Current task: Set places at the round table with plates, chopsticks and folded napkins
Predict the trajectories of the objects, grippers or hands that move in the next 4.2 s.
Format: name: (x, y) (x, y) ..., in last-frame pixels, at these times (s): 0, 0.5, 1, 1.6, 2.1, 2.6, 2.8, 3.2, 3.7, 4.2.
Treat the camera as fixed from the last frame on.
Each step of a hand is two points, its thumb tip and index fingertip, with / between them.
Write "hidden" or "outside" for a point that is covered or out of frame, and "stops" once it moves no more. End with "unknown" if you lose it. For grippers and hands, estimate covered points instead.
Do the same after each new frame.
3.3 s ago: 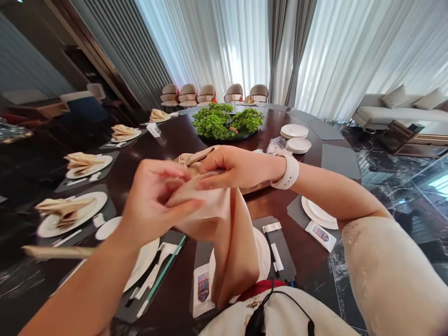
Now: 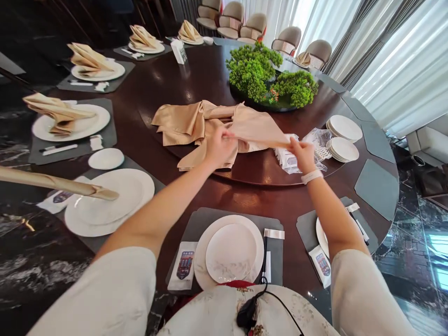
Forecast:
beige satin napkin: (256, 129) (253, 153) (254, 145) (254, 156) (254, 155) (254, 156) (254, 158) (254, 164) (253, 164) (251, 169)
left hand: (235, 139)/(229, 137) (234, 179)/(225, 169) (236, 176)/(237, 166) (232, 188)/(234, 186) (235, 174)/(231, 169) (234, 180)/(227, 172) unknown
right hand: (287, 142)/(292, 150) (273, 183)/(276, 176) (277, 178)/(274, 170) (277, 190)/(273, 189) (274, 178)/(277, 176) (275, 179)/(276, 179) (275, 183)/(277, 183) (274, 197)/(277, 189) (272, 204)/(269, 196) (269, 211)/(264, 212)

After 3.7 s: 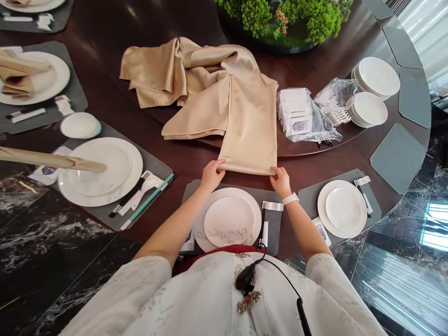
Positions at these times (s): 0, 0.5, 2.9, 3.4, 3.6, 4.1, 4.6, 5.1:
beige satin napkin: (251, 131) (250, 137) hidden outside outside (254, 120) stops
left hand: (222, 170)/(225, 161) (220, 179)/(224, 179) unknown
right hand: (272, 177)/(269, 168) (270, 183)/(264, 184) unknown

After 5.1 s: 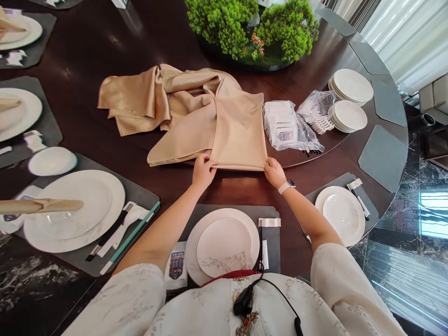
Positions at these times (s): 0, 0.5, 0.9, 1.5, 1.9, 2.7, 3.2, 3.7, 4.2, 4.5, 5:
beige satin napkin: (239, 133) (240, 134) (240, 135) (241, 132) (241, 148) (242, 150) (244, 146) (244, 155) (243, 152) (242, 159) (244, 156)
left hand: (214, 167)/(217, 165) (218, 162)/(215, 156) (221, 163)/(214, 152) (216, 161)/(219, 152) (217, 179)/(218, 178) (221, 172)/(209, 164) (222, 169)/(222, 154) (220, 175)/(222, 174) (222, 161)/(215, 155) (223, 172)/(211, 166) (220, 167)/(220, 153)
right hand: (266, 169)/(262, 170) (267, 162)/(269, 162) (267, 163)/(268, 158) (269, 160)/(264, 158) (267, 175)/(261, 177) (270, 167)/(270, 162) (271, 161)/(269, 151) (271, 171)/(265, 169) (270, 159)/(272, 158) (270, 165)/(270, 161) (275, 155)/(271, 149)

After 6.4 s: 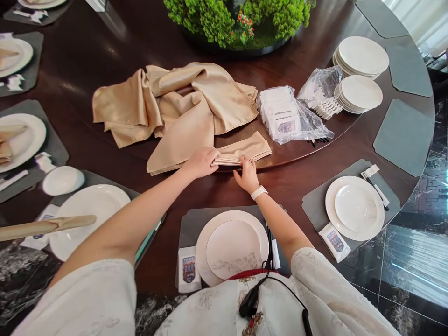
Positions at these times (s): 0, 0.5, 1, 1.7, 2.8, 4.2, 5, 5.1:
beige satin napkin: (242, 151) (240, 159) (239, 161) (255, 154) (256, 152) (257, 154) (262, 152) (262, 149)
left hand: (215, 165)/(219, 159) (248, 149)/(254, 145) (235, 156)/(238, 147) (251, 166)/(252, 166) (254, 152)/(252, 157) (249, 151)/(246, 153) (254, 146)/(249, 142) (253, 144)/(250, 141)
right hand: (235, 170)/(235, 160) (244, 165)/(251, 174) (247, 156)/(245, 150) (263, 160)/(255, 154) (263, 153)/(259, 150) (265, 158)/(257, 156) (263, 164)/(261, 163) (262, 163)/(261, 161)

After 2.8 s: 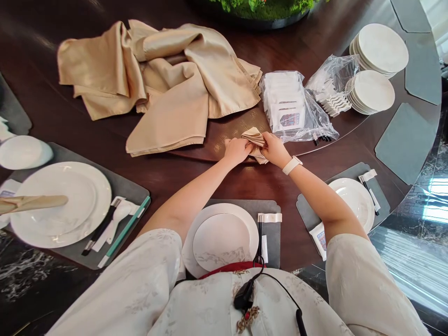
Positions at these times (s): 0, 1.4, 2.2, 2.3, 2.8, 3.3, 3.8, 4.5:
beige satin napkin: (254, 144) (255, 146) (261, 144) (261, 141) (261, 183) (292, 251) (367, 234) (363, 213)
left hand: (252, 143)/(249, 149) (247, 142)/(243, 144) (253, 137)/(248, 132) (252, 135)/(250, 131) (239, 155)/(244, 154) (293, 211)/(290, 215) (352, 201)/(346, 210) (343, 209)/(337, 207)
right hand: (262, 146)/(258, 142) (264, 151)/(255, 149) (261, 158)/(259, 156) (260, 156)/(258, 155) (267, 188)/(268, 186) (312, 279)/(308, 256) (399, 248)/(389, 238) (369, 213)/(368, 208)

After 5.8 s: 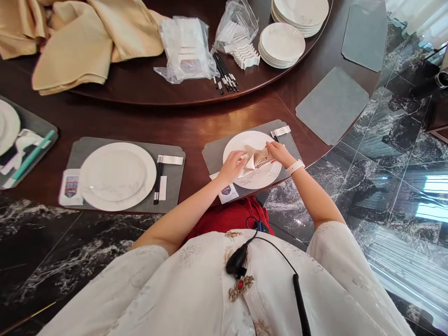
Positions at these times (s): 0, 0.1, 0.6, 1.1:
beige satin napkin: (255, 159) (259, 158) (261, 159) (265, 158)
left hand: (246, 158)/(247, 153) (257, 161)/(257, 151) (258, 165)/(259, 161) (257, 166)/(259, 158)
right hand: (263, 141)/(267, 151) (262, 141)/(266, 151) (263, 142)/(264, 152) (283, 146)/(280, 149)

